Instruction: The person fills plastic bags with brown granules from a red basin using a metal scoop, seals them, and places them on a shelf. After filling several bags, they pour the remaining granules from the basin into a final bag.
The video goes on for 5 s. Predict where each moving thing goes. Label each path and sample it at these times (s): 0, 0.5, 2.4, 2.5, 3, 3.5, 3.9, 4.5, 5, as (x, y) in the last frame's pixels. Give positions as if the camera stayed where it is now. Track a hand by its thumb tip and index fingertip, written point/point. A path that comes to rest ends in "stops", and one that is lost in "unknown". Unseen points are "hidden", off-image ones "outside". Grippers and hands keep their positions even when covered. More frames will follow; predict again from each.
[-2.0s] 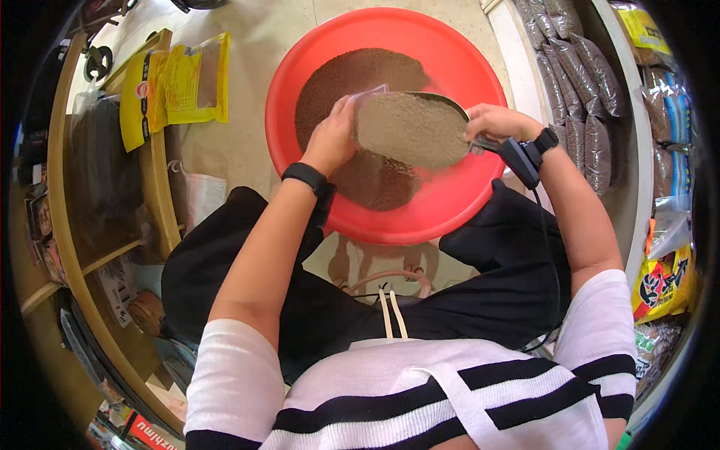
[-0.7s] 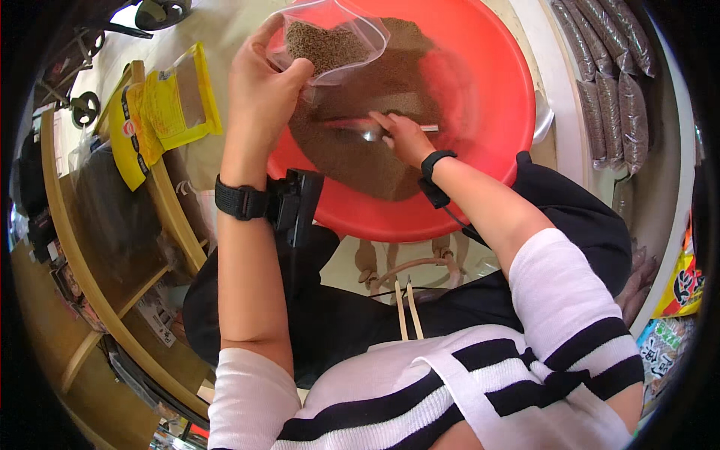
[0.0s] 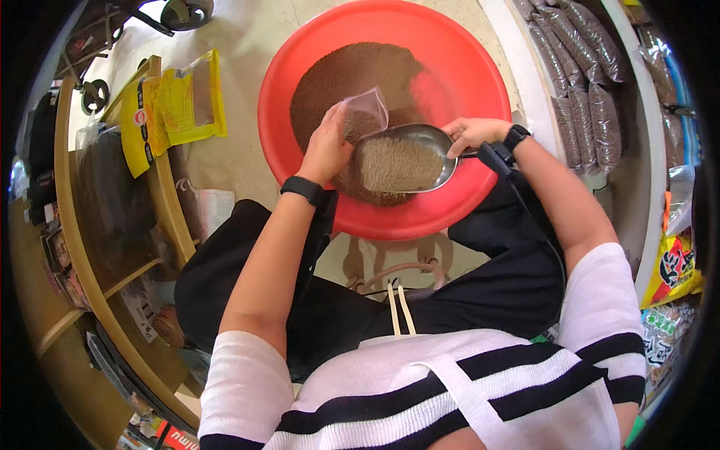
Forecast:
metal scoop: (407, 160) (407, 138) (405, 124) stops
clear zip bag full of granules: (362, 116) (362, 129) (357, 133) (352, 134) (353, 137) (352, 133) (348, 140) (352, 142) (354, 140)
left hand: (347, 143)/(349, 105) (352, 142)/(351, 105) (324, 149)/(323, 152) (322, 150)/(320, 151) (325, 154)/(323, 150) (318, 149)/(318, 150) (322, 153)/(320, 150) (319, 152)/(315, 152) (326, 148)/(323, 147)
right hand: (451, 157)/(436, 152) (449, 135)/(455, 140) (404, 172)/(408, 164) (398, 180)/(407, 170) (357, 194)/(368, 178) (352, 163)/(353, 175) (355, 118)/(357, 122) (396, 119)/(399, 118) (387, 125)/(388, 122)

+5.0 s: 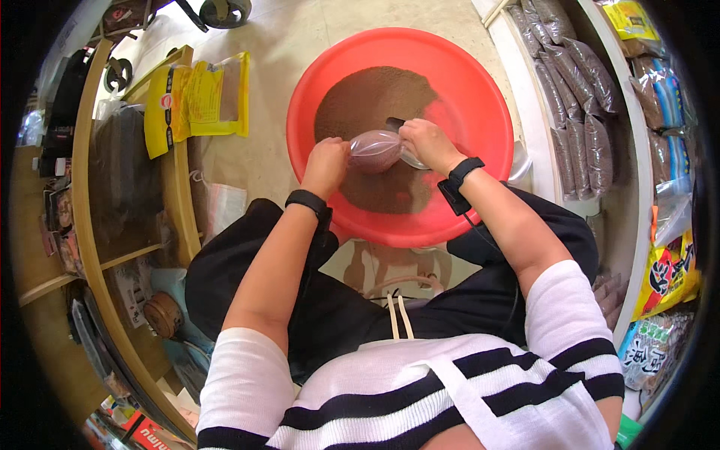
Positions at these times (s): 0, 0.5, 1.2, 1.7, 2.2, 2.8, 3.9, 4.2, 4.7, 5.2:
clear zip bag full of granules: (375, 151) (375, 152) (374, 146) (374, 149) (362, 145) (572, 137) (627, 219) (619, 221) (570, 228) (562, 243)
left hand: (348, 156)/(346, 154) (357, 153)/(356, 154) (347, 152)/(348, 144) (324, 154)/(323, 154) (318, 134)/(317, 131) (459, 147)/(437, 78) (495, 94)/(480, 81) (416, 121)/(417, 111) (394, 135)/(395, 124) (391, 150)/(391, 135)
right hand: (406, 140)/(407, 138) (392, 148)/(391, 145) (385, 148)/(386, 147) (391, 152)/(402, 135) (378, 140)/(375, 128) (633, 114)/(603, 75) (634, 236)/(631, 209) (625, 245)/(623, 220) (588, 250)/(581, 238) (561, 257)/(552, 254)

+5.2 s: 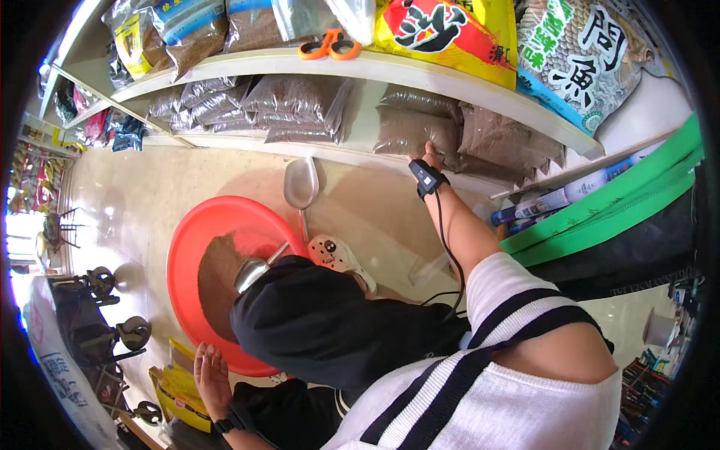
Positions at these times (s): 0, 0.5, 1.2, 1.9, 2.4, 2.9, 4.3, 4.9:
stack of empty clear zip bags: (353, 17) (353, 17) outside (194, 319) (210, 322) (204, 297) outside outside
clear zip bag with red strip: hidden hidden hidden hidden hidden (183, 355) (168, 395) (173, 379)
left hand: (206, 355)/(205, 342) (183, 351)/(179, 336) (168, 369)/(161, 351) (179, 364)/(177, 355) (194, 350)/(194, 343) (178, 353)/(181, 342) (159, 405)/(163, 402) (163, 379)/(164, 369)
right hand: (427, 143)/(424, 148) (366, 142)/(363, 141) outside (167, 356)/(173, 354) (183, 347)/(188, 349) (174, 308)/(172, 314) outside outside

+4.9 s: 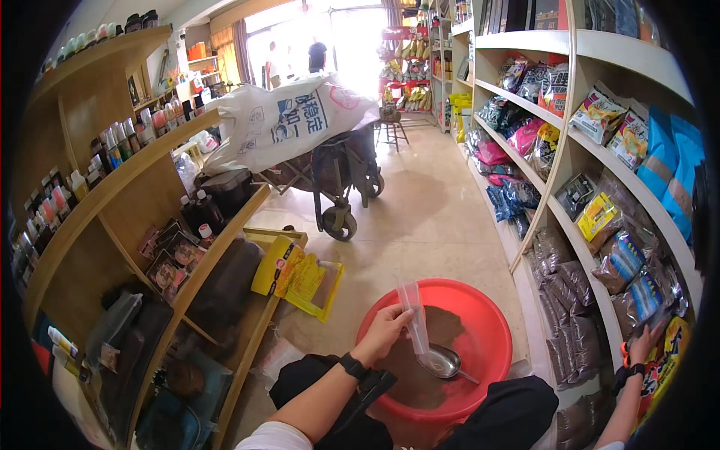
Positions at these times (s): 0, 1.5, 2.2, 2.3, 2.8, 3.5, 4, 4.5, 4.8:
stack of empty clear zip bags: (658, 321) (647, 333) stops
clear zip bag with red strip: (414, 318) (429, 372) (452, 340) (454, 340) (456, 352) (441, 365) (436, 361) (428, 347) (407, 338)
left hand: (413, 308)/(421, 309) (432, 349)/(432, 357) (421, 327)/(419, 325) (422, 328)/(420, 325) (433, 353)/(442, 344) (422, 369)/(426, 365) (412, 363)/(413, 362) (400, 353)/(400, 350) (383, 335)/(379, 338)
right hand: (648, 331)/(654, 322) (436, 340)/(432, 356) (435, 342)/(433, 356) (437, 339)/(436, 352) (455, 339)/(463, 321) (465, 343)/(457, 338) (459, 344)/(456, 338) (465, 364)/(469, 362) (468, 368)/(467, 368)

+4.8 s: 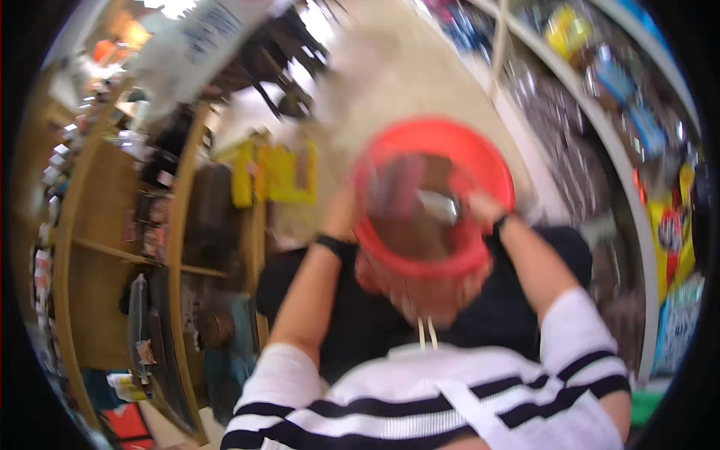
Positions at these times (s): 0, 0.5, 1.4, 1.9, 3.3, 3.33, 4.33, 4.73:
metal scoop: (441, 206) (442, 210) (449, 213) (446, 249) (429, 191) (431, 199) (430, 175) (448, 177)
red plastic basin: (432, 197) (432, 197) (432, 197) (430, 199) (421, 202) (423, 202) (427, 216) (427, 216)
clear zip bag with red strip: (388, 189) (326, 169) (334, 163) (365, 154) (252, 158) (254, 157) (321, 148) (332, 163)
left hand: (362, 193)/(359, 197) (326, 198)/(323, 201) (359, 179)/(358, 170) (369, 174)/(369, 173) (278, 172)/(275, 165) (281, 171)/(276, 164) (298, 170)/(303, 158) (331, 173)/(333, 169)
right hand: (468, 209)/(467, 209) (473, 228)/(476, 225) (467, 209)/(467, 206) (453, 263)/(458, 265) (435, 212)/(436, 215) (435, 220)/(436, 223) (440, 202)/(449, 207) (456, 194)/(469, 182)

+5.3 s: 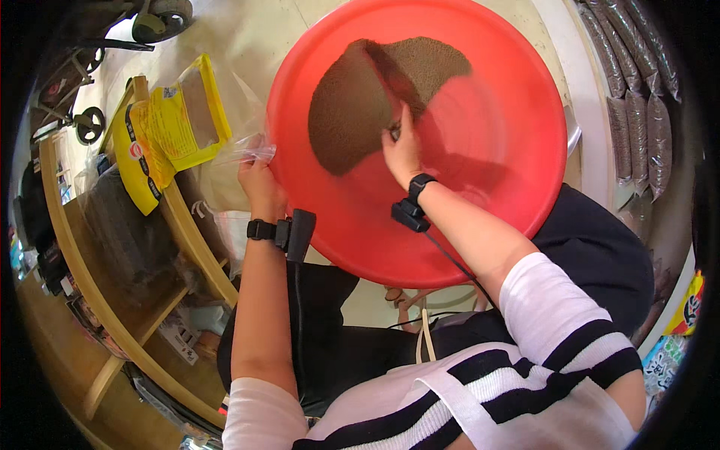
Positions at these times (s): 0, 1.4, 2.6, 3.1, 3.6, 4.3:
metal scoop: (385, 84) (442, 173) (508, 222) (489, 242) (452, 237) (458, 71)
red plastic basin: (415, 137) (415, 137) (426, 132) (419, 164) (426, 135) (415, 133)
clear zip bag with red strip: (238, 152) (394, 159) (202, 316) (148, 333) (220, 256) (255, 239)
left hand: (271, 146)/(264, 134) (380, 159)/(380, 152) (146, 336)/(123, 278) (112, 345)/(97, 311) (178, 278)/(156, 215) (233, 272)/(210, 222)
right hand: (389, 132)/(405, 104) (489, 174)/(493, 173) (516, 270)/(499, 271) (540, 295)/(513, 305) (463, 256)/(456, 255) (472, 108)/(489, 92)

